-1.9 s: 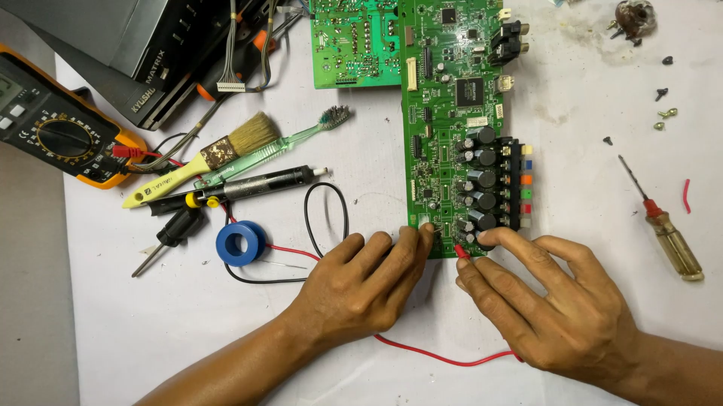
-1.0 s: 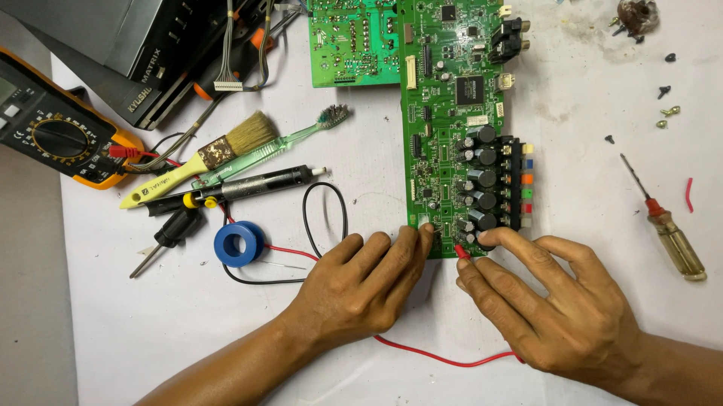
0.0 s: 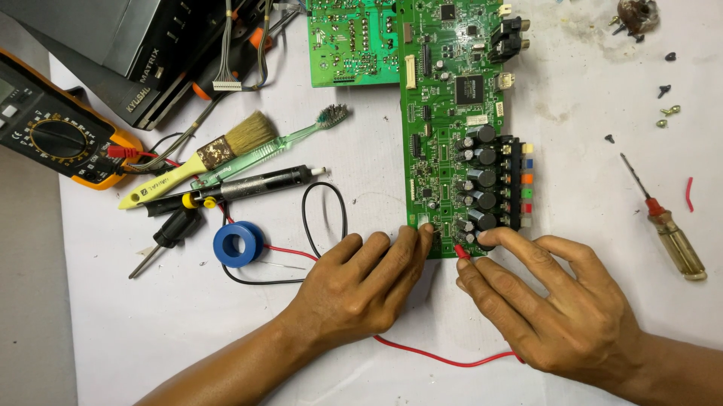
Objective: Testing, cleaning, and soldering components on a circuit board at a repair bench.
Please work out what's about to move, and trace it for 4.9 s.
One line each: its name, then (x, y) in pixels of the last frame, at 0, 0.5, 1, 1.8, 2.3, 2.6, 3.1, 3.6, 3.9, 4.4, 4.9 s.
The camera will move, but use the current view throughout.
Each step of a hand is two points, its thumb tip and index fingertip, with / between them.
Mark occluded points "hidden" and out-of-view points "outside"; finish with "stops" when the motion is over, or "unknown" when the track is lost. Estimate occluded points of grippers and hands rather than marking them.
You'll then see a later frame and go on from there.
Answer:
red multimeter probe: (463, 254) (463, 253) (463, 253) (462, 249) (461, 245) (461, 244) (462, 245) (462, 245) (462, 245) (563, 258) (487, 330)
left hand: (415, 250)/(428, 228) (416, 247)/(427, 228) (415, 249)/(428, 226) (414, 248)/(428, 228) (413, 249)/(427, 229) (413, 249)/(427, 229) (413, 251)/(428, 227) (414, 249)/(428, 229) (413, 248)/(429, 227) (417, 240)/(428, 222) (438, 264)/(450, 222)
right hand: (467, 274)/(465, 272) (472, 276)/(464, 270) (471, 275)/(464, 271) (467, 268)/(463, 265) (467, 264)/(462, 262) (467, 262)/(462, 262) (468, 264)/(462, 263) (467, 263)/(462, 260) (468, 263)/(463, 261) (551, 274)/(535, 250) (471, 339)/(486, 322)

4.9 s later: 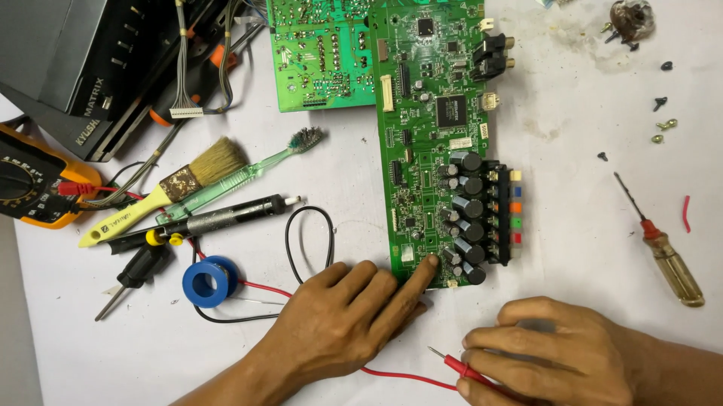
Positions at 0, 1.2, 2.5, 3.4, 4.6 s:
long green circuit board with black capacitors: (438, 147) (438, 147) (452, 151) (442, 204) (465, 196)
red multimeter probe: (474, 376) (469, 362) (470, 309) stops
left hand: (422, 301)/(433, 258) (402, 293)/(431, 260) (410, 367)/(352, 353) (314, 303)/(305, 285) (366, 278)/(334, 251)
right hand: (458, 384)/(474, 365) (463, 369)/(463, 370) (475, 257)/(491, 164) (543, 198)/(454, 155) (188, 165)/(174, 167)

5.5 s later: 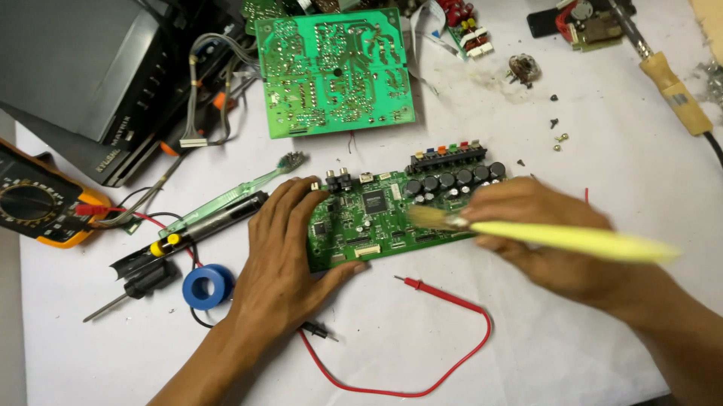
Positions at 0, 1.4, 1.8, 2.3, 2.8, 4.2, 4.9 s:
yellow-handled paintbrush: (531, 233) (521, 241) (533, 224) (566, 199) (656, 156) (572, 258) (671, 145)
left hand: (364, 266)/(324, 192) (364, 264)/(322, 199) (367, 266)/(324, 200) (366, 267)/(323, 200) (365, 268)/(322, 203) (356, 269)/(322, 218) (355, 265)/(326, 223)
right hand: (484, 245)/(469, 220) (485, 248)/(471, 226) (487, 232)/(478, 214) (525, 203)/(529, 208) (620, 144)/(609, 146) (526, 250)/(513, 235) (613, 128)/(632, 119)

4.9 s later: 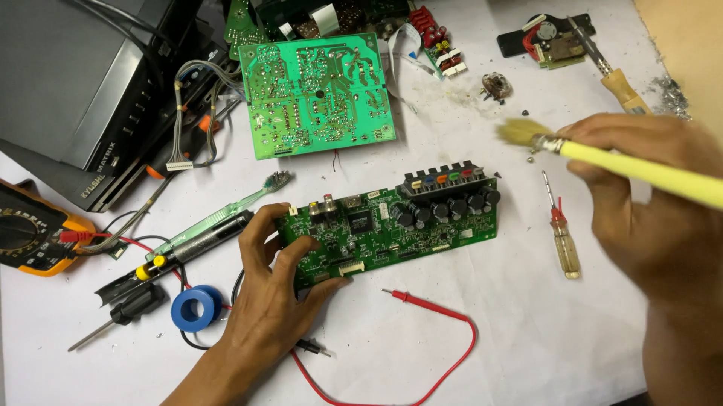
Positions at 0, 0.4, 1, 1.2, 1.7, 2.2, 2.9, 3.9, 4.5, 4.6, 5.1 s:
long green circuit board with black capacitors: (389, 227) (386, 228) (386, 225) (383, 224) (377, 226) (369, 211) (377, 222) stops
yellow-handled paintbrush: (616, 162) (619, 178) (554, 203) (544, 184) (419, 237) (369, 267) (364, 302) (397, 285) (386, 275) (412, 248) (436, 239)
left hand: (343, 279)/(313, 240) (337, 276)/(312, 248) (339, 277)/(307, 252) (336, 278)/(303, 248) (334, 277)/(302, 249) (337, 276)/(288, 240) (324, 272)/(282, 242) (337, 277)/(274, 244) stops
right hand: (571, 146)/(586, 137) (561, 162)/(557, 184) (499, 215)/(520, 226) (532, 179)/(522, 176) (373, 224)/(383, 210) (341, 268)/(326, 239) (331, 309)/(315, 284) (362, 281)/(391, 283) (370, 290)/(369, 272) (394, 241)/(425, 252) (392, 238)/(409, 241)

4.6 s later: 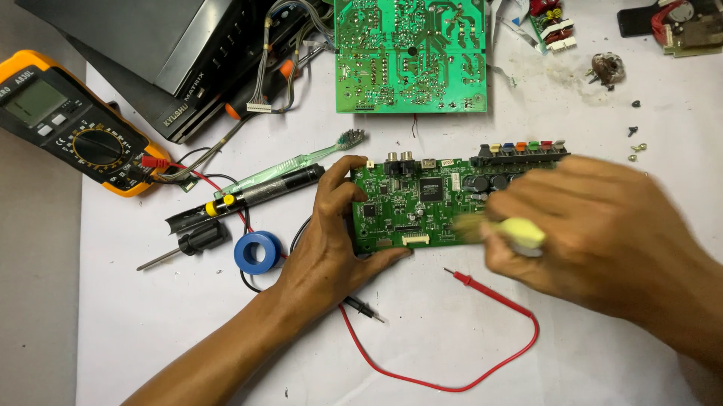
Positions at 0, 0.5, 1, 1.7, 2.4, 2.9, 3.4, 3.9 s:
long green circuit board with black capacitors: (463, 200) (462, 198) (452, 186) (463, 200) (459, 204) (466, 204) stops
yellow-handled paintbrush: (508, 229) (553, 221) (485, 242) (532, 212) (541, 228) (538, 227) (706, 235) (686, 204)
right hand: (488, 218)/(523, 235) (500, 213)/(514, 220) (449, 234)/(442, 197) (482, 198)/(480, 174) (497, 229)/(483, 204) (513, 227)/(543, 234) (636, 227)/(624, 213) (651, 193)/(659, 193)

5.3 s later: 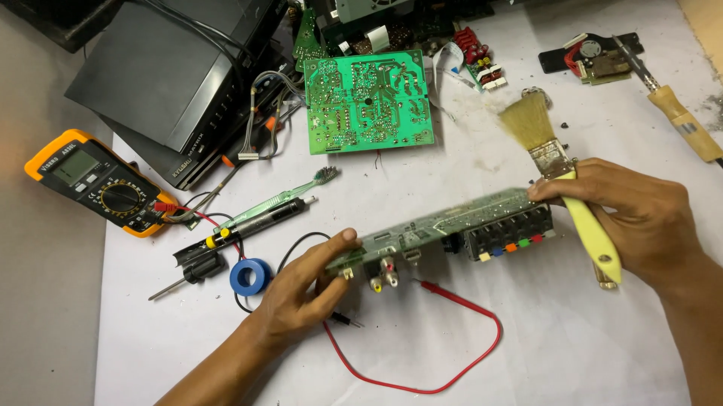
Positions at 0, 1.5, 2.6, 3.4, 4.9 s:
long green circuit board with black capacitors: (441, 235) (428, 206) (433, 208) (423, 203) (433, 205)
yellow-handled paintbrush: (568, 192) (573, 206) (525, 279) (600, 213) (407, 296)
left hand: (337, 283)/(349, 234) (348, 255)/(323, 192) (357, 260)/(350, 218) (354, 257)/(347, 215) (360, 262)/(350, 218)
right hand: (557, 193)/(540, 188) (538, 247)/(546, 211) (489, 276)/(495, 257) (583, 213)/(586, 186) (398, 297)/(392, 273)

